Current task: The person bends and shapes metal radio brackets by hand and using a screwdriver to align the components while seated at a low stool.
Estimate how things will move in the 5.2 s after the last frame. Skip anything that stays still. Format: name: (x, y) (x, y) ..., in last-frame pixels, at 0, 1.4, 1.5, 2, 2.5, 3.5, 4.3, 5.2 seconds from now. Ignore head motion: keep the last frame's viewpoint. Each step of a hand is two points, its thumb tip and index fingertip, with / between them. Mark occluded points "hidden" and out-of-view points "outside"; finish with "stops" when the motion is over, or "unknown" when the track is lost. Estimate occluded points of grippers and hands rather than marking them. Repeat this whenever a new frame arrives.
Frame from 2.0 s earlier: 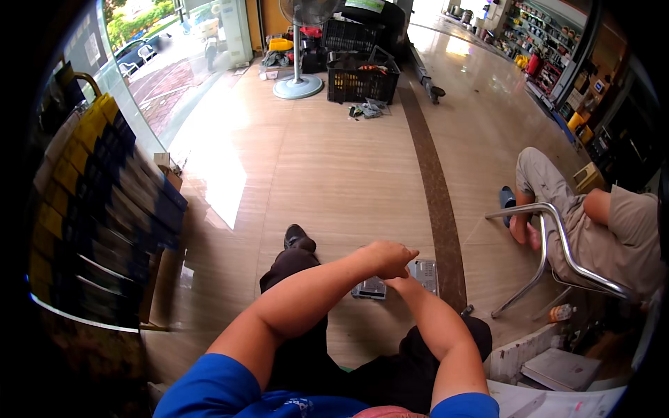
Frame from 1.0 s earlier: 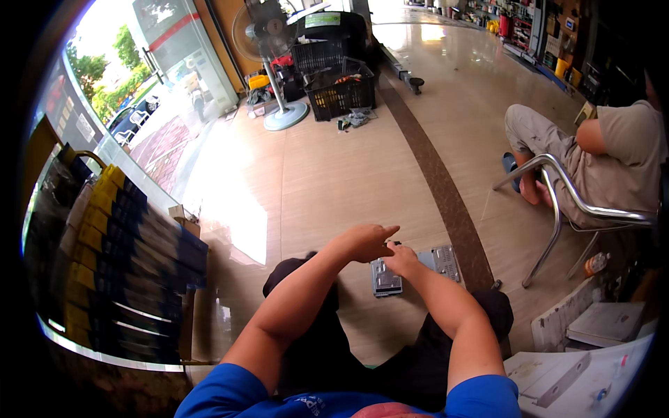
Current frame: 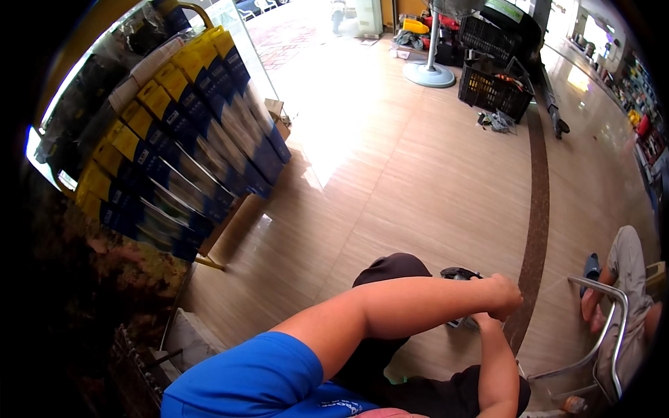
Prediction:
left hand: (497, 319)/(501, 308) (498, 318)/(513, 300) (497, 318)/(511, 299) (494, 313)/(510, 293) (495, 310)/(512, 291) (501, 284)/(516, 262) stops

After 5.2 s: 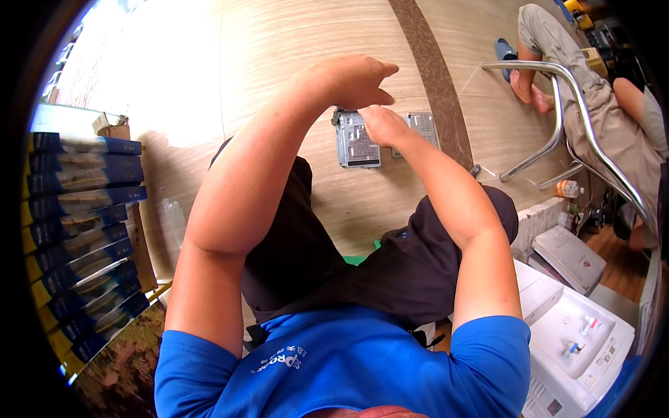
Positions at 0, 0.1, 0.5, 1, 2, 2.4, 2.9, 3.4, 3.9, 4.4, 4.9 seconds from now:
right hand: (366, 116)/(361, 110) (366, 117)/(361, 110) (364, 116)/(363, 112) (369, 112)/(367, 109) (351, 124)/(348, 123) (352, 125)/(350, 122) (355, 123)/(353, 121) stops

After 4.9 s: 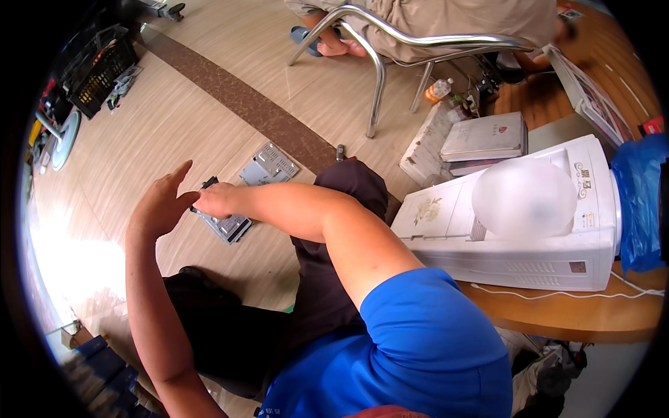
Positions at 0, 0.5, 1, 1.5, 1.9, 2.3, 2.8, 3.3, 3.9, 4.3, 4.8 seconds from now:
left hand: (194, 197)/(187, 164) (196, 195)/(188, 161) (194, 188)/(186, 158) (192, 188)/(185, 157) (191, 189)/(184, 158) (188, 200)/(180, 167) (192, 200)/(185, 164) (182, 200)/(175, 167) (204, 202)/(200, 165) (230, 192)/(229, 166) (243, 188)/(236, 172)
right hand: (210, 209)/(207, 207) (213, 201)/(207, 200) (212, 196)/(201, 197) (212, 196)/(204, 196) (209, 199)/(205, 199) (198, 210)/(203, 209) (208, 207)/(208, 207) (219, 206)/(219, 197) (266, 189)/(258, 187) (252, 172)/(247, 171) (294, 164)/(284, 161)

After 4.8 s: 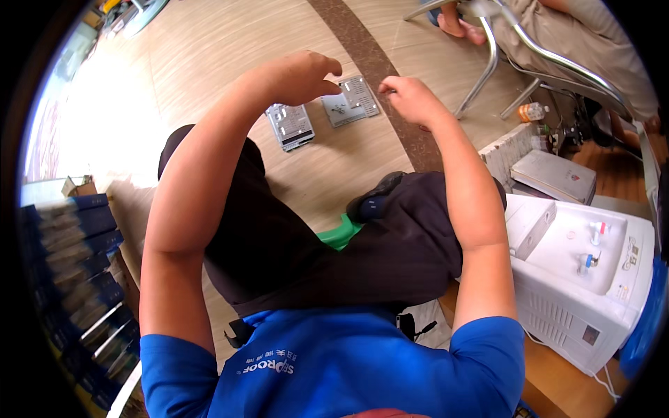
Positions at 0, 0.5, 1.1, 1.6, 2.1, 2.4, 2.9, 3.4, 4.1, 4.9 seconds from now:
small thin screwdriver: hidden hidden (363, 124) (354, 115) (347, 115) (345, 116) (352, 77) (341, 58) (307, 6) (326, 10)
left hand: (336, 88)/(335, 73) (323, 81)/(322, 63) (262, 83)/(263, 72) (259, 79)/(267, 55) (259, 81)/(269, 56) (260, 76)/(267, 55) (280, 69)/(273, 69) (324, 22)/(318, 33) (294, 5)/(292, 20) (296, 5)/(300, 21)
right hand: (391, 97)/(382, 90) (383, 159)/(381, 160) (359, 132)/(362, 133) (351, 117)/(353, 116) (346, 117)/(348, 115) (347, 118)/(349, 117) (352, 79)/(356, 78) (330, 31)/(324, 28) (300, 17)/(302, 13) (305, 16)/(305, 11)

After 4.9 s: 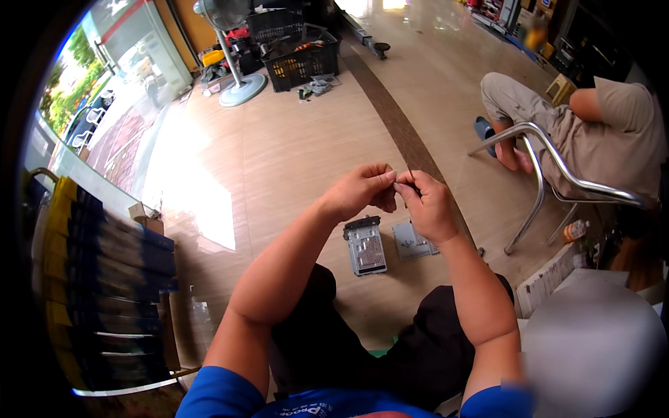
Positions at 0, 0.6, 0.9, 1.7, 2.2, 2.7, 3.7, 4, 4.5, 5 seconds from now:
small thin screwdriver: (413, 182) (389, 187) (372, 197) (366, 240) (363, 240) (369, 243) (391, 248) (383, 248) (379, 246) (376, 244)
left hand: (391, 172)/(393, 186) (371, 160)/(369, 178) (363, 186)/(347, 188) (369, 195)/(357, 193) (368, 195)/(357, 192) (370, 198)/(358, 195) (366, 210)/(356, 199) (368, 211)/(359, 201) (364, 217)/(357, 207) (372, 217)/(366, 209)
right hand: (398, 186)/(399, 182) (390, 185)/(389, 185) (375, 211)/(378, 209) (369, 245)/(372, 243) (368, 246)/(371, 244) (370, 247)/(373, 243) (395, 246)/(393, 244) (391, 245)/(386, 244) (385, 246)/(383, 245) (382, 249)/(381, 246)

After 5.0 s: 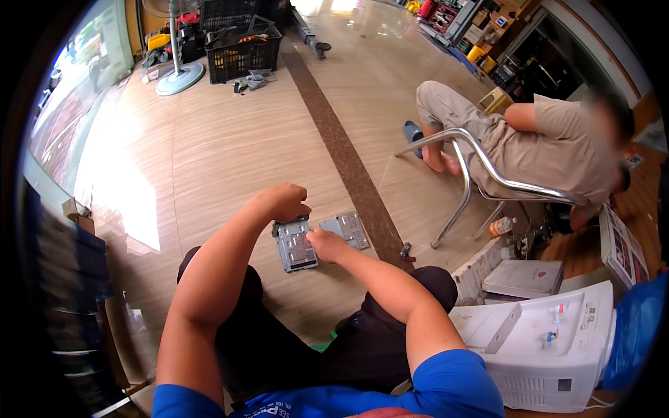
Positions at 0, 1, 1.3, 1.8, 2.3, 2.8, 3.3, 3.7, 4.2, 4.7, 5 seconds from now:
left hand: (307, 211)/(300, 202) (318, 216)/(313, 205) (314, 217)/(307, 204) (314, 218)/(308, 205) (315, 219)/(309, 206) (314, 218)/(309, 206) (313, 219)/(308, 208) (314, 219)/(310, 205) (320, 220)/(315, 208) (323, 219)/(312, 212) (322, 218)/(310, 212)
right hand: (314, 243)/(312, 240) (315, 243)/(314, 239) (309, 241)/(309, 238) (307, 243)/(306, 238) (309, 244)/(307, 238) (309, 244)/(308, 239) (307, 242)/(307, 239) (308, 243)/(308, 240) (317, 244)/(312, 239) (309, 239)/(305, 232) (302, 237)/(299, 232)

